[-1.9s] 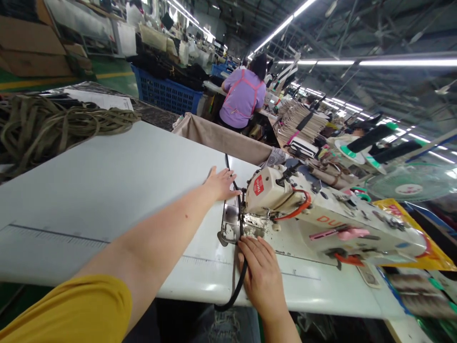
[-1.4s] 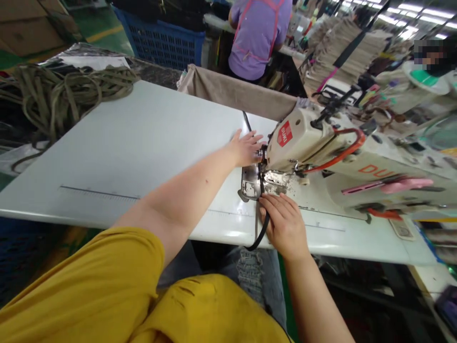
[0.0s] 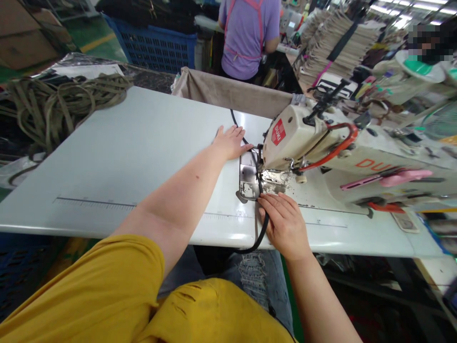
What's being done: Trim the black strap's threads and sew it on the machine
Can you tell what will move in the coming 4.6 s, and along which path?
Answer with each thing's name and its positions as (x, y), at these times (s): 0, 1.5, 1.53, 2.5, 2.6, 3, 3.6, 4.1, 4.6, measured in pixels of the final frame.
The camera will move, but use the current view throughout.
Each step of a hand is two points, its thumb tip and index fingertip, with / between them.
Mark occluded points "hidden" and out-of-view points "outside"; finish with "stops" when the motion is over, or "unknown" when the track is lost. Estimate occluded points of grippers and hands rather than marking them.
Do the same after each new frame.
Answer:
left hand: (251, 141)/(246, 129) (252, 144)/(247, 129) (250, 142)/(245, 127) (248, 139)/(236, 120) (250, 138)/(237, 119) (256, 149)/(246, 131) (246, 135)/(234, 117) (250, 143)/(238, 125) (245, 133)/(234, 111)

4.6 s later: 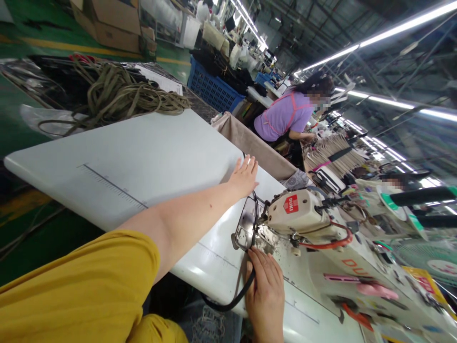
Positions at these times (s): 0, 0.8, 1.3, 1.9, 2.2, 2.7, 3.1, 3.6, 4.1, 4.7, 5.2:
left hand: (257, 184)/(255, 163) (262, 196)/(262, 179) (250, 183)/(254, 169) (263, 211)/(262, 202) (268, 201)/(263, 202) (270, 181)/(263, 183) (272, 202)/(270, 199) (272, 198)/(269, 192) (270, 182)/(266, 183) (269, 185)/(266, 183) (269, 204)/(269, 198)

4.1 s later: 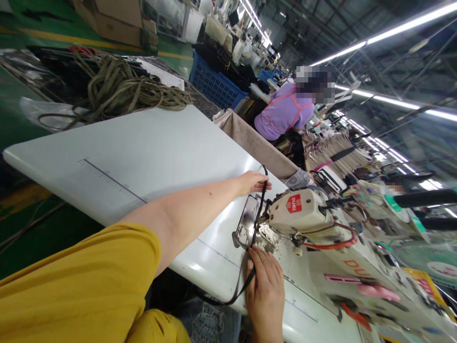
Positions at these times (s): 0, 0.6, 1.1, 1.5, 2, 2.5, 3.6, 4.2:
left hand: (272, 181)/(268, 182) (271, 184)/(268, 182) (271, 203)/(271, 197) (271, 184)/(266, 181) (270, 207)/(270, 201) (272, 186)/(267, 184) (271, 209)/(270, 202) (277, 200)/(272, 195)

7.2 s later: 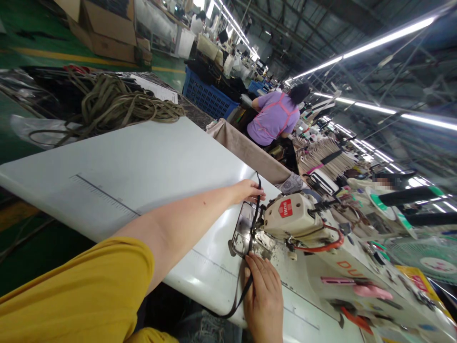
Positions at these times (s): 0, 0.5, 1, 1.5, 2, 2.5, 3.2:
left hand: (266, 195)/(262, 192) (264, 202)/(263, 197) (266, 207)/(265, 203) (266, 193)/(262, 191) (265, 204)/(264, 200) (266, 198)/(264, 194) (265, 192)/(262, 190)

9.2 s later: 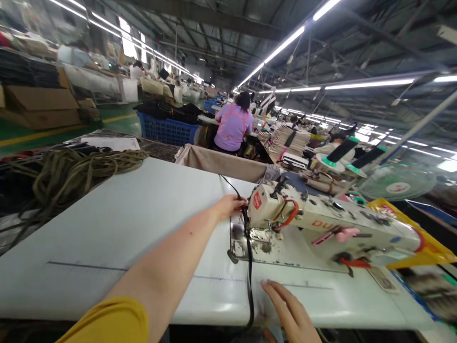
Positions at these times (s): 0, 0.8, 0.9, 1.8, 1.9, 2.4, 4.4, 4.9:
long black strap: (249, 248) (251, 257) (251, 257) (253, 261) (254, 261) (253, 257) (255, 244) (253, 242)
right hand: (277, 321)/(264, 284) outside outside outside outside outside/(264, 298) (251, 264)/(247, 252) (254, 265)/(247, 254)

